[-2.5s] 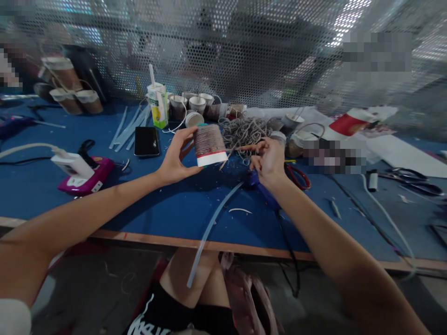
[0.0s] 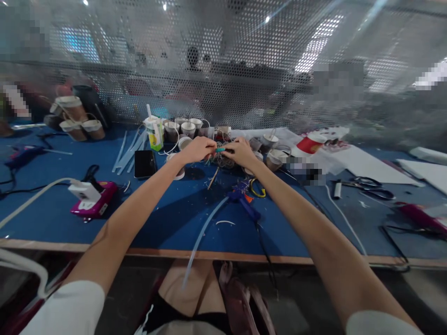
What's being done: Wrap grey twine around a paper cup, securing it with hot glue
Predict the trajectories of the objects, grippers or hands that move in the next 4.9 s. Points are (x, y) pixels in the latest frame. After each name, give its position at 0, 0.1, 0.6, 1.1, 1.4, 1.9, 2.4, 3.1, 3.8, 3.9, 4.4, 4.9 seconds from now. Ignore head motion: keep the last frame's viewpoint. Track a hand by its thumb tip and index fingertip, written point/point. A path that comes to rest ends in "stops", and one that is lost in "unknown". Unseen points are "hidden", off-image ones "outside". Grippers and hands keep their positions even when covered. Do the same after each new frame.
tangled bundle of grey twine: (222, 156) (221, 156) (211, 153) (215, 157) (215, 154) (219, 137) (218, 135) (212, 152) (213, 156) (213, 157) (217, 148) (218, 140)
left hand: (212, 150)/(211, 157) (212, 148)/(211, 156) (198, 137)/(199, 144) (205, 145)/(204, 151) (211, 143)/(209, 149) (206, 125)/(205, 132) (205, 128)/(203, 133) (208, 131)/(206, 138) (207, 139)/(205, 143) (208, 139)/(206, 144) (209, 144)/(212, 132) (212, 138)/(211, 125)
right hand: (222, 152)/(218, 149) (220, 151)/(217, 148) (222, 157)/(218, 145) (219, 149)/(226, 143) (220, 153)/(225, 154) (232, 141)/(231, 131) (230, 131)/(227, 123) (213, 146)/(218, 133) (213, 151)/(220, 143) (215, 152)/(221, 149) (221, 143)/(221, 138) (227, 137)/(225, 129)

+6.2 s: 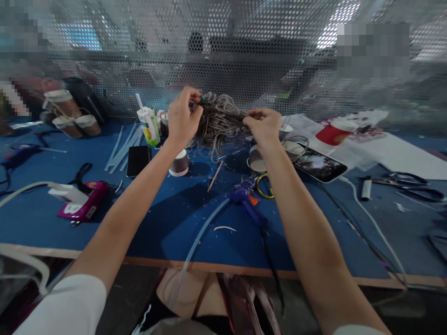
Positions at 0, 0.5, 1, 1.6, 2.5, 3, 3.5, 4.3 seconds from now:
tangled bundle of grey twine: (219, 121) (227, 134) (225, 136) (225, 130) (219, 120) (221, 136) (227, 130) (224, 138)
left hand: (199, 108)/(200, 101) (212, 115)/(209, 105) (217, 114)/(208, 103) (211, 132)/(212, 111) (195, 113)/(193, 102) (209, 118)/(205, 106) (218, 127)/(217, 103) (208, 135)/(214, 112)
right hand: (241, 120)/(244, 116) (225, 114)/(226, 120) unknown

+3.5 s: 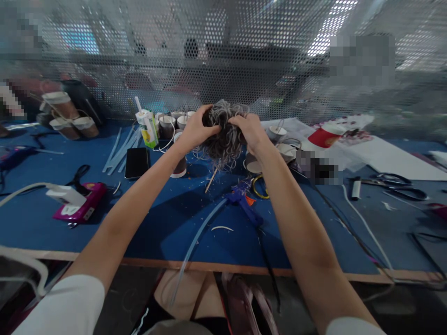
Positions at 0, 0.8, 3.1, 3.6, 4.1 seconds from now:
tangled bundle of grey twine: (223, 132) (221, 140) (223, 144) (217, 145) (217, 148)
left hand: (215, 129)/(214, 106) (205, 137)/(211, 115) (220, 131)/(218, 137) (211, 128)/(209, 135) (213, 123)/(211, 128)

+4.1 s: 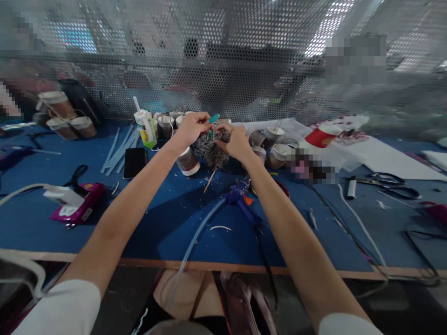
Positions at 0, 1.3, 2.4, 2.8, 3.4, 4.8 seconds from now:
twine-wrapped red and white paper cup: (188, 161) hidden (165, 168) stops
tangled bundle of grey twine: (215, 148) (218, 145) (217, 127) stops
right hand: (215, 142)/(215, 133) (224, 139)/(221, 126) (225, 118)/(235, 94) (224, 114)/(234, 119) (218, 119)/(225, 120) (242, 116)/(243, 103)

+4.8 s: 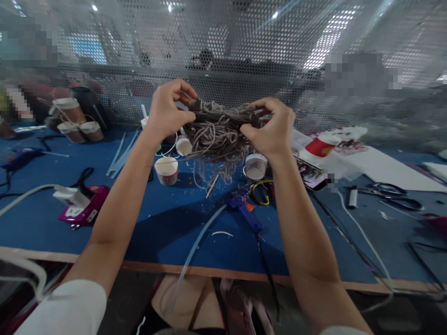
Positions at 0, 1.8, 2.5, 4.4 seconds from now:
tangled bundle of grey twine: (218, 132) (230, 128) (223, 140) (217, 159)
left hand: (190, 116)/(194, 101) (223, 118)/(221, 100) (206, 104)/(214, 78) (213, 122)/(214, 132)
right hand: (244, 125)/(245, 113) (237, 124)/(243, 122) (233, 132)/(234, 132) (228, 146)/(226, 142)

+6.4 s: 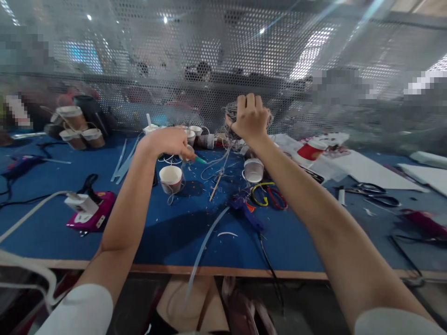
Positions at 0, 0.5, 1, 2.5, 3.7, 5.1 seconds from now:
tangled bundle of grey twine: (242, 123) (237, 120) (238, 130) (231, 129) (225, 134) (229, 145)
left hand: (195, 156)/(185, 152) (225, 133)/(225, 134) (228, 125)/(223, 138) (205, 116)/(196, 126) (217, 136)/(225, 119) (200, 111)/(204, 105)
right hand: (226, 112)/(233, 103) (227, 104)/(233, 92) (224, 115)/(230, 108) (224, 134)/(240, 115) (221, 137)/(228, 122) (246, 132)/(248, 126)

